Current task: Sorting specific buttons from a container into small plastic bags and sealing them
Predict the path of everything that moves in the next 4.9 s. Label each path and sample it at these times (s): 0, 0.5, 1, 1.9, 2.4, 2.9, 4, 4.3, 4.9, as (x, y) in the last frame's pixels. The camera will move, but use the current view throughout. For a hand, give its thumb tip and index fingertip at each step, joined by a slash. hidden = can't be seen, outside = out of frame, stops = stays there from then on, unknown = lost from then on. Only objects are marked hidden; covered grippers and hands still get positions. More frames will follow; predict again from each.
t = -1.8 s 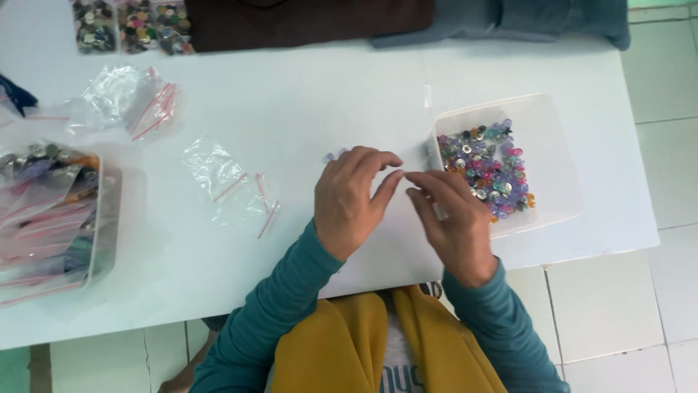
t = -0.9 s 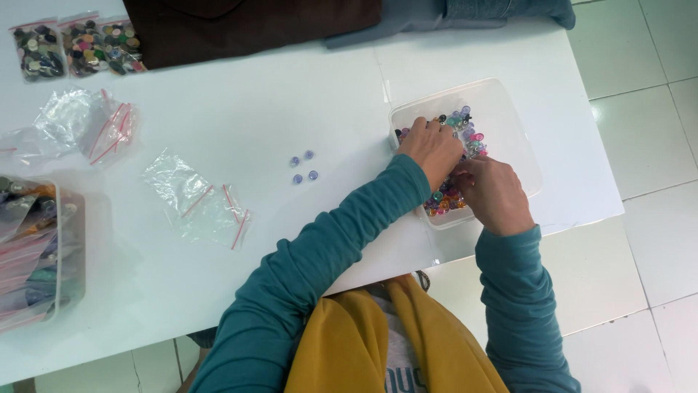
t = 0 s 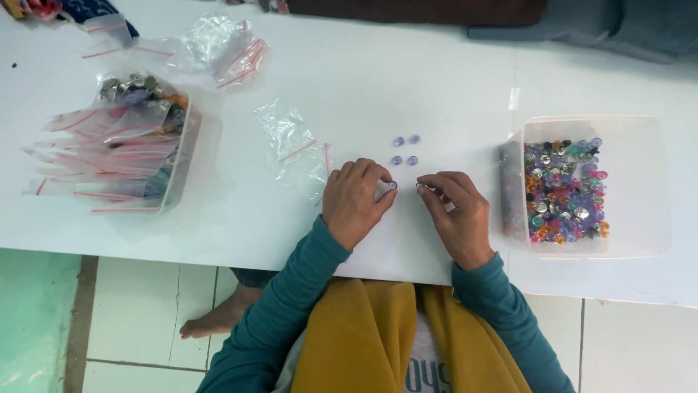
left hand: (392, 192)/(386, 182) (394, 187)/(387, 173) (507, 188)/(510, 178) (548, 170)/(547, 177) (560, 189)/(564, 173) (384, 209)/(380, 200) (555, 187)/(559, 184) (558, 173)/(554, 179) (578, 167)/(582, 164)
right hand: (424, 188)/(423, 178) (414, 184)/(413, 173) (527, 197)/(527, 184) (569, 202)/(562, 188) (566, 188)/(575, 174) (414, 209)/(412, 199) (600, 208)/(598, 194) (572, 222)/(569, 207) (574, 212)/(571, 197)

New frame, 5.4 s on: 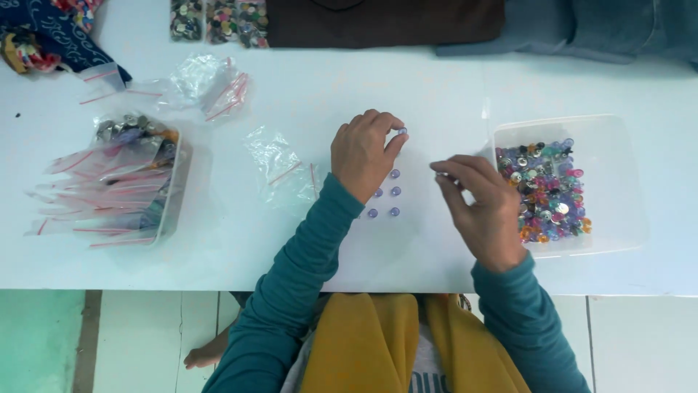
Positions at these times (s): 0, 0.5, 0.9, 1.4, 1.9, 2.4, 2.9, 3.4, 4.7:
small clear zip bag with red strip: (300, 191) (300, 191) (300, 191) (300, 191) (296, 132) (398, 64) (369, 104) (375, 105) (350, 104)
purple button: (401, 131) (380, 136) stops
purple button: (442, 175) (380, 137) (367, 142) (367, 142) (367, 142) (367, 142) hidden hidden (392, 131)
left hand: (402, 138)/(399, 128) (381, 141)/(378, 133) (375, 159)/(371, 145) (338, 223)/(332, 205) (333, 203)/(333, 192) (374, 77)/(375, 75) (363, 103)/(348, 108) (362, 107)/(350, 116) (355, 123)/(347, 84)
right hand: (441, 177)/(433, 164) (399, 141)/(391, 129) (391, 137)/(383, 127) (279, 188)/(270, 162) (305, 132)/(299, 128) (403, 87)/(390, 83) (382, 110)/(375, 100) (355, 128)/(359, 117) (403, 128)/(406, 119)

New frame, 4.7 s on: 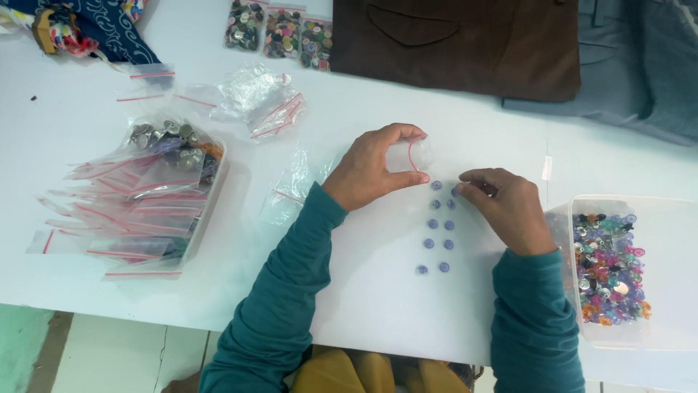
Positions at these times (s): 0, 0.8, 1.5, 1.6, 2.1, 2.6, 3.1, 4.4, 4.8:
small clear zip bag with red strip: (412, 155) (417, 164) (419, 170) (420, 170) (416, 163) (418, 165) stops
purple button: (455, 191) (445, 168) hidden hidden hidden hidden hidden hidden hidden
left hand: (424, 181)/(420, 137) (434, 189)/(431, 144) (438, 196)/(434, 149) (439, 198)/(435, 150) (430, 188)/(428, 144) (430, 190)/(428, 146) stops
right hand: (463, 187)/(466, 178) (445, 172)/(446, 159) (444, 176)/(442, 162) (443, 176)/(441, 162) (462, 191)/(464, 176) (432, 208)/(429, 197) (448, 180)/(450, 169) (450, 215)/(447, 195) (431, 229)/(421, 212)

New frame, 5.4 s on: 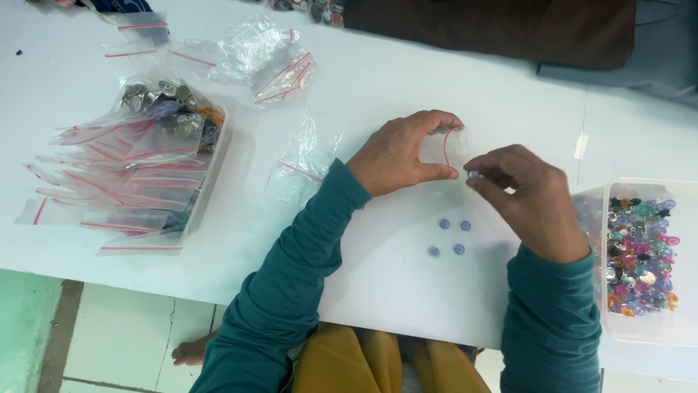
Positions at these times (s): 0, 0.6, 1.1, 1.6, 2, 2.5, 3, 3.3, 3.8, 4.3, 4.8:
small clear zip bag with red strip: (445, 148) (448, 154) (448, 155) (449, 154) (449, 155) (457, 164) (466, 183) (465, 184) (458, 170) stops
purple button: (444, 224) (444, 224) (444, 224) (444, 224) (436, 224) (477, 204) (473, 189) hidden hidden hidden hidden
purple button: (465, 225) (465, 225) (465, 225) (465, 225) (448, 227) (470, 214) (495, 200) (485, 194) hidden hidden hidden
purple button: (434, 251) (434, 251) (434, 251) (434, 251) (434, 251) (434, 251) (434, 251) (434, 251) (434, 251) (405, 264) (482, 178)
left hand: (456, 178)/(457, 129) (459, 184)/(464, 137) (460, 185)/(464, 138) (458, 184)/(460, 136) (461, 184)/(463, 132) (464, 197)/(469, 147) (474, 215)/(482, 166) (474, 215)/(481, 166) (464, 201)/(469, 149) stops
right hand: (470, 182)/(470, 166) (471, 170)/(474, 150) (470, 170)/(473, 149) (474, 208)/(473, 188) (440, 233)/(434, 216) (474, 215)/(477, 195) (485, 205)/(492, 182) (482, 203)/(488, 181) (464, 251)/(471, 234) (402, 271)/(396, 260) (478, 188)/(481, 168)

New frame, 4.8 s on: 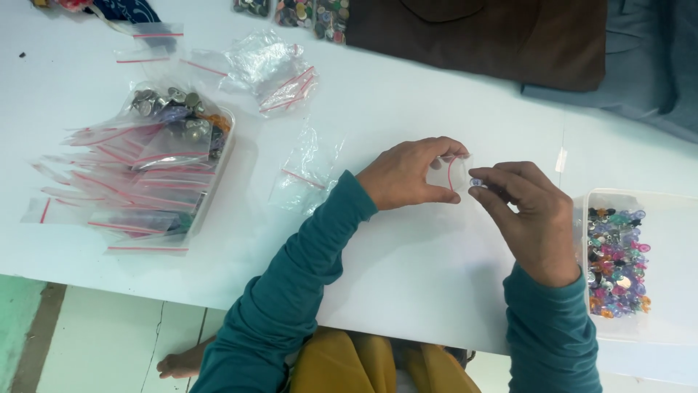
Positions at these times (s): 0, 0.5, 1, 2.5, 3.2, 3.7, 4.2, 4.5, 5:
small clear zip bag with red strip: (450, 175) (450, 174) (458, 173) (486, 161) (487, 157) (482, 160) (478, 160) (484, 155) (489, 155)
left hand: (458, 203)/(463, 158) (457, 204)/(463, 159) (469, 198)/(483, 160) (459, 163)/(459, 165) (460, 163)/(455, 167) (457, 166)/(449, 168) (464, 166)/(458, 166) (471, 163)/(464, 166) (475, 169)/(461, 171)
right hand: (473, 191)/(476, 172) (471, 190)/(472, 168) (513, 182)/(502, 153) (458, 170)/(464, 160) (455, 166)/(460, 163) (472, 162)/(468, 169) (467, 164)/(466, 165) (470, 158)/(470, 161) (474, 159)/(474, 159)

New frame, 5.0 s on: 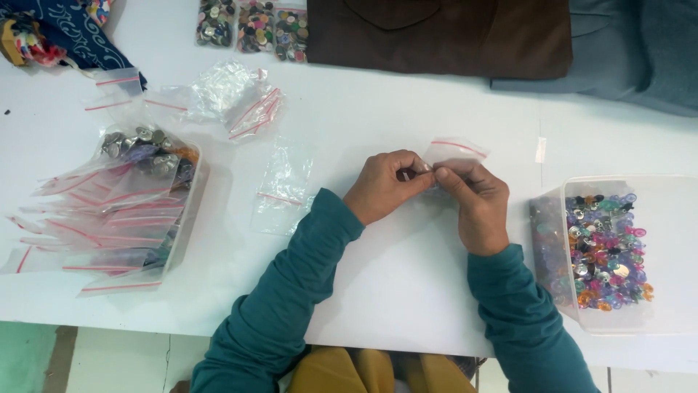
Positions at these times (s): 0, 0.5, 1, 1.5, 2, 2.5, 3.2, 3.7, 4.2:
small clear zip bag with red strip: (452, 163) (448, 157) (449, 164) (447, 164) (448, 171) (439, 172) (452, 162) (453, 169) (450, 175)
left hand: (439, 178)/(427, 181) (438, 173)/(429, 176) (439, 172)/(434, 173) (444, 172)/(441, 161) (441, 173)/(438, 167) (434, 166)/(431, 164) (438, 168)/(436, 168) (439, 169)/(439, 160) (435, 171)/(434, 169)
right hand: (437, 168)/(437, 168) (447, 162)/(447, 163) (438, 165)/(439, 166) (438, 168)/(439, 171) (418, 182)/(423, 180) (417, 189)/(422, 190) (461, 162)/(460, 171) (442, 173)/(445, 173) (461, 168)/(460, 167)

